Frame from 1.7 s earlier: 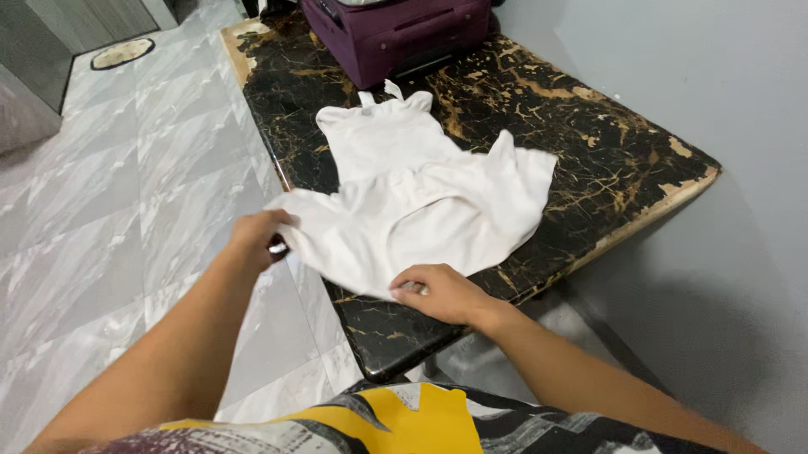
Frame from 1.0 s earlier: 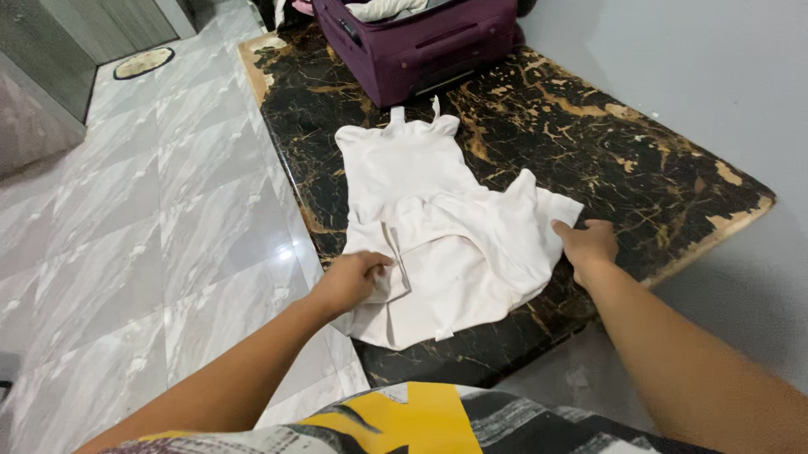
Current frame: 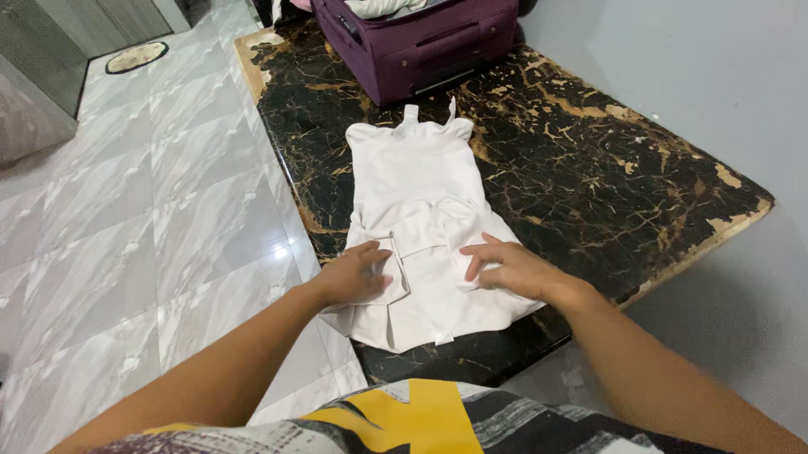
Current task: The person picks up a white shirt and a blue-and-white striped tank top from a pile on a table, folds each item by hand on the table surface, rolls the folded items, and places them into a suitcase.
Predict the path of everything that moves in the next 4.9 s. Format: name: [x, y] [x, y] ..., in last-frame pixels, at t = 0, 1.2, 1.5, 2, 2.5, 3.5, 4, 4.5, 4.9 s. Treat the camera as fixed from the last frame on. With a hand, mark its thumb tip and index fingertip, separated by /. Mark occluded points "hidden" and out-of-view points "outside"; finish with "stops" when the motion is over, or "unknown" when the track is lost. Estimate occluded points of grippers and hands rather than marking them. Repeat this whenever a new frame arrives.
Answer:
white shirt: [427, 233] [466, 237] [468, 234] [462, 233] [467, 235] [471, 238] [482, 241] [504, 254] [507, 264]
left hand: [391, 282]/[391, 251] [381, 248]/[384, 254] [369, 238]/[375, 245] [353, 230]/[356, 235] [336, 226]/[337, 228] [328, 248]/[329, 248] [396, 219]/[396, 174] [445, 277]/[460, 263] [444, 299]/[458, 289]
right hand: [478, 285]/[471, 277] [459, 309]/[480, 248] [455, 293]/[480, 256] [456, 303]/[497, 231] [500, 314]/[503, 228] [465, 287]/[500, 226] [474, 269]/[499, 229] [523, 240]/[534, 242] [506, 220]/[515, 213]

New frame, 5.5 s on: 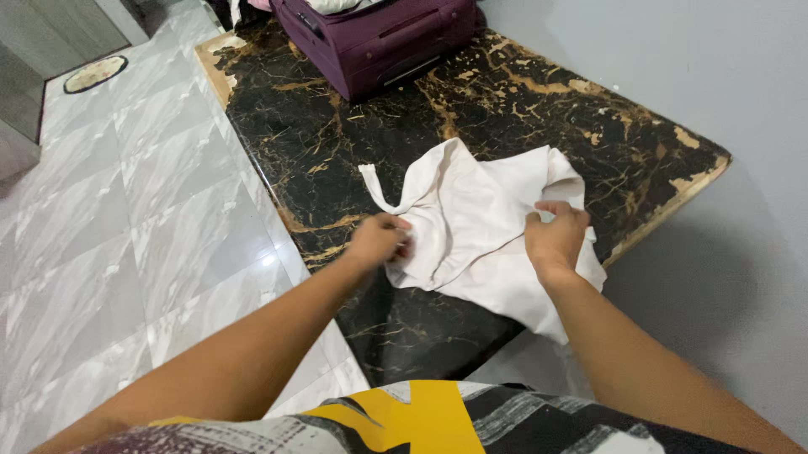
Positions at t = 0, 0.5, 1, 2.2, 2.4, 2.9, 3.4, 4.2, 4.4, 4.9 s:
white shirt: [486, 231] [484, 229] [493, 231] [488, 231] [493, 232] [493, 224] [515, 232] [509, 233] [498, 229] [461, 195]
left hand: [402, 236]/[410, 234] [398, 182]/[399, 187] [515, 224]/[499, 203] [505, 251]/[471, 220] [498, 228]/[451, 186] [451, 160]/[434, 139] [526, 214]/[527, 193] [452, 290]/[459, 250] [461, 302]/[464, 256] [432, 255]/[413, 226]
right hand: [534, 215]/[543, 205] [513, 229]/[510, 229] [551, 166]/[519, 203] [504, 219]/[506, 203] [474, 179]/[474, 186] [456, 167]/[445, 156] [539, 193]/[530, 179] [544, 226]/[561, 201] [531, 215]/[539, 198] [542, 244]/[509, 196]

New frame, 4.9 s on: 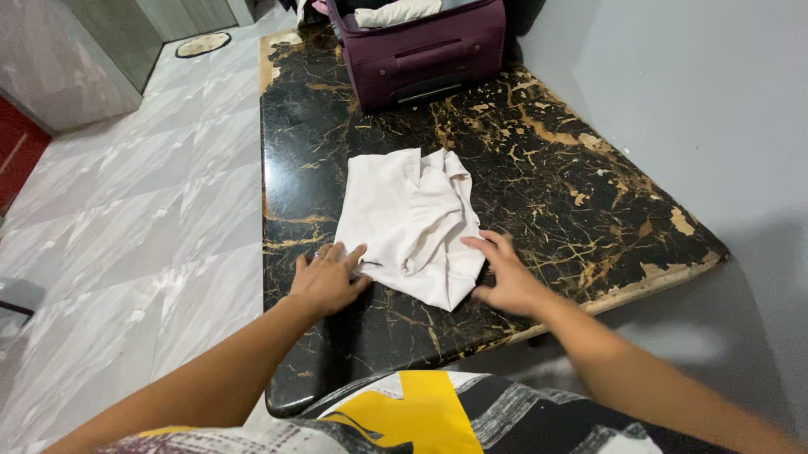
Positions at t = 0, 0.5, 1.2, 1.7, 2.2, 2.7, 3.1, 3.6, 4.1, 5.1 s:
white shirt: [410, 224] [407, 212] [400, 210] [402, 204] [401, 208] [403, 211] [396, 211] [385, 241] [350, 249] [329, 264]
left hand: [367, 276]/[362, 244] [373, 291]/[378, 252] [373, 240]/[363, 241] [365, 242]/[375, 228] [375, 248]/[372, 233] [383, 236]/[374, 233] [379, 264]/[376, 233] [345, 259]/[355, 246] [330, 250]/[325, 253] [309, 240]/[326, 252]
right hand: [478, 294]/[459, 237] [438, 285]/[413, 261] [443, 231]/[436, 215] [421, 256]/[397, 229] [433, 238]/[440, 225] [429, 245]/[415, 223] [420, 245]/[407, 224] [435, 239]/[440, 238] [352, 285]/[334, 251] [324, 245]/[336, 253]

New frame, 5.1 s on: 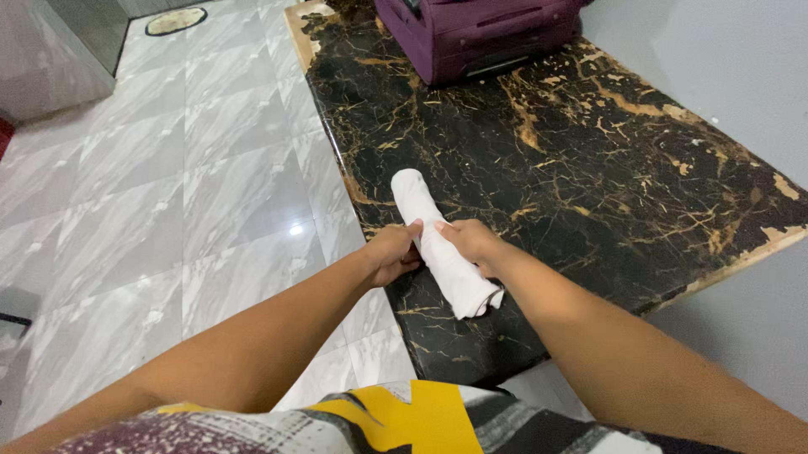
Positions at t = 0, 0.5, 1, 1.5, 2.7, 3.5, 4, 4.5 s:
white shirt: [439, 246] [425, 201] [406, 173] [311, 140] [267, 12] outside outside outside
left hand: [421, 222]/[431, 234] [427, 168]/[432, 185] [410, 148]/[413, 167] [339, 121]/[347, 148] [259, 21]/[276, 36] outside outside outside
right hand: [438, 227]/[440, 235] [428, 181]/[428, 192] [408, 162]/[406, 175] [331, 140]/[335, 150] [299, 33]/[304, 46] outside outside outside

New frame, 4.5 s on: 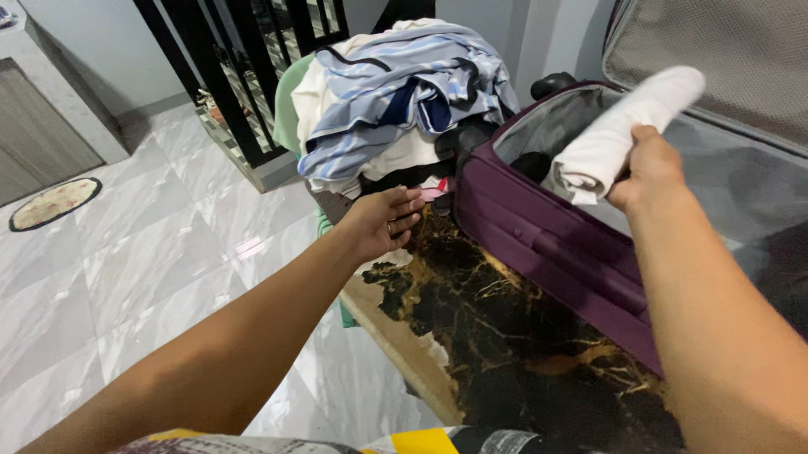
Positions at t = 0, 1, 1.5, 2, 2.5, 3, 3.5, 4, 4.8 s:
white shirt: [621, 136] [606, 185] [614, 185] stops
blue-and-white striped tank top: [404, 98] [404, 98] [404, 98] [426, 93] [413, 129] [366, 236] [417, 332] outside outside
left hand: [406, 191]/[413, 195] [397, 206]/[409, 205] [347, 215]/[357, 214] [320, 234]/[332, 231] [352, 203]/[372, 224] [356, 230]/[374, 238] [360, 257]/[368, 266] [535, 292]/[548, 299] outside
right hand: [637, 123]/[619, 130] [584, 194]/[586, 197] [456, 149]/[456, 135] [442, 136]/[439, 130] [380, 223]/[401, 258] [391, 314]/[388, 314] [490, 271]/[476, 301] [588, 407]/[579, 393] outside

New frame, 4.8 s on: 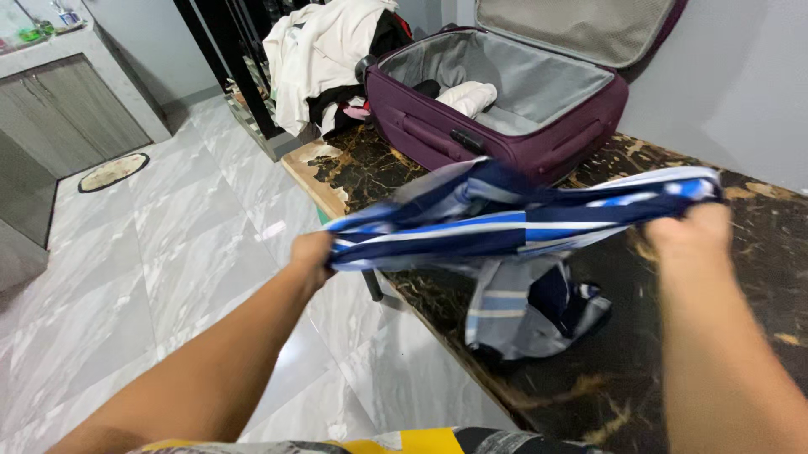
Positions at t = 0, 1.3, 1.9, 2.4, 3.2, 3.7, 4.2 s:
blue-and-white striped tank top: [511, 240] outside outside outside [779, 390] outside [783, 310]
left hand: [338, 237]/[341, 239] [541, 308]/[580, 332] [663, 337]/[681, 354] [680, 306]/[666, 305] [598, 312]/[619, 312] [577, 309]/[559, 319] [631, 307]/[633, 301]
right hand: [696, 182]/[678, 166] [648, 366]/[625, 349] outside outside outside outside outside

